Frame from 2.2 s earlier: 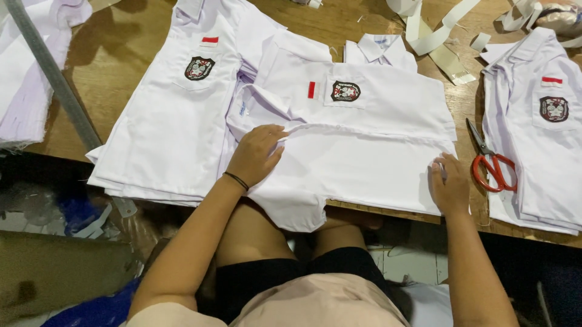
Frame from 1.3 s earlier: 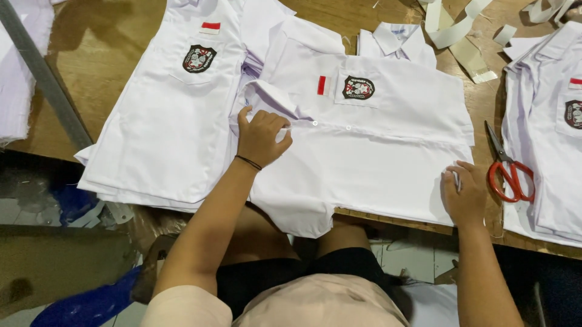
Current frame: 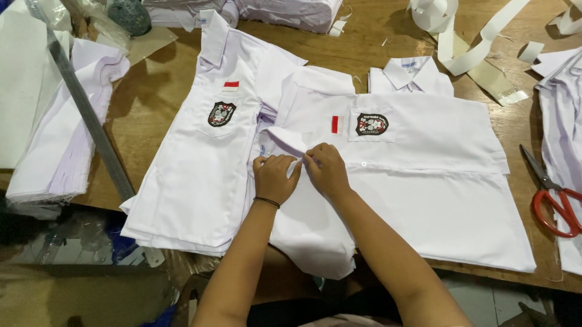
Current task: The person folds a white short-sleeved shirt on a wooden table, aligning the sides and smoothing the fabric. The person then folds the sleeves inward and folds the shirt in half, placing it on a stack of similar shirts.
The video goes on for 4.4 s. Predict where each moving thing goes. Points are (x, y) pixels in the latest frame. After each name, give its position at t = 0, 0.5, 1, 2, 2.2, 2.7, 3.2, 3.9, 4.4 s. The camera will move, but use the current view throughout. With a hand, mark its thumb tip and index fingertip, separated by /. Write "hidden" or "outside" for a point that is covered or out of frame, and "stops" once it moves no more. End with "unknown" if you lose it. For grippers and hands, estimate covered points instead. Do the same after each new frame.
right hand: (304, 156)/(305, 158) (302, 165)/(307, 166) (304, 162)/(306, 164) (300, 169)/(301, 168) (301, 167)/(302, 167) (299, 166)/(300, 166) (295, 166)/(302, 159) (302, 164)/(306, 165) (300, 164)/(302, 162)

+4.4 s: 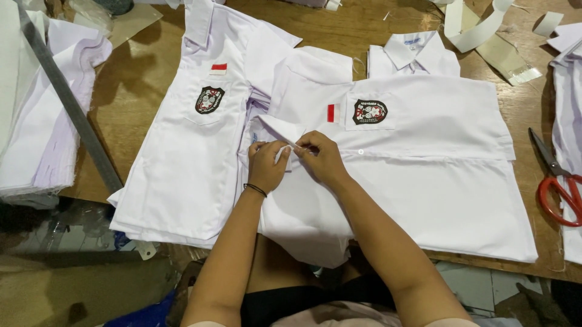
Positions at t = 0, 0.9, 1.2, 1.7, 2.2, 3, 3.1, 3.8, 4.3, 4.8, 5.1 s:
left hand: (289, 147)/(289, 148) (284, 145)/(284, 159) (286, 146)/(284, 150) (285, 160)/(302, 130) (291, 155)/(293, 139) (292, 145)/(290, 144) (293, 145)/(291, 143) (297, 146)/(292, 146) (295, 145)/(294, 144) (298, 148)/(300, 141) (298, 146)/(296, 144)
right hand: (295, 148)/(297, 146) (291, 152)/(296, 148) (291, 150)/(293, 151) (292, 150)/(291, 152) (297, 149)/(296, 153) (296, 142)/(299, 141) (297, 143)/(299, 143) (301, 143)/(306, 149) (300, 142)/(302, 145) (305, 142)/(304, 145) (305, 142)/(303, 144)

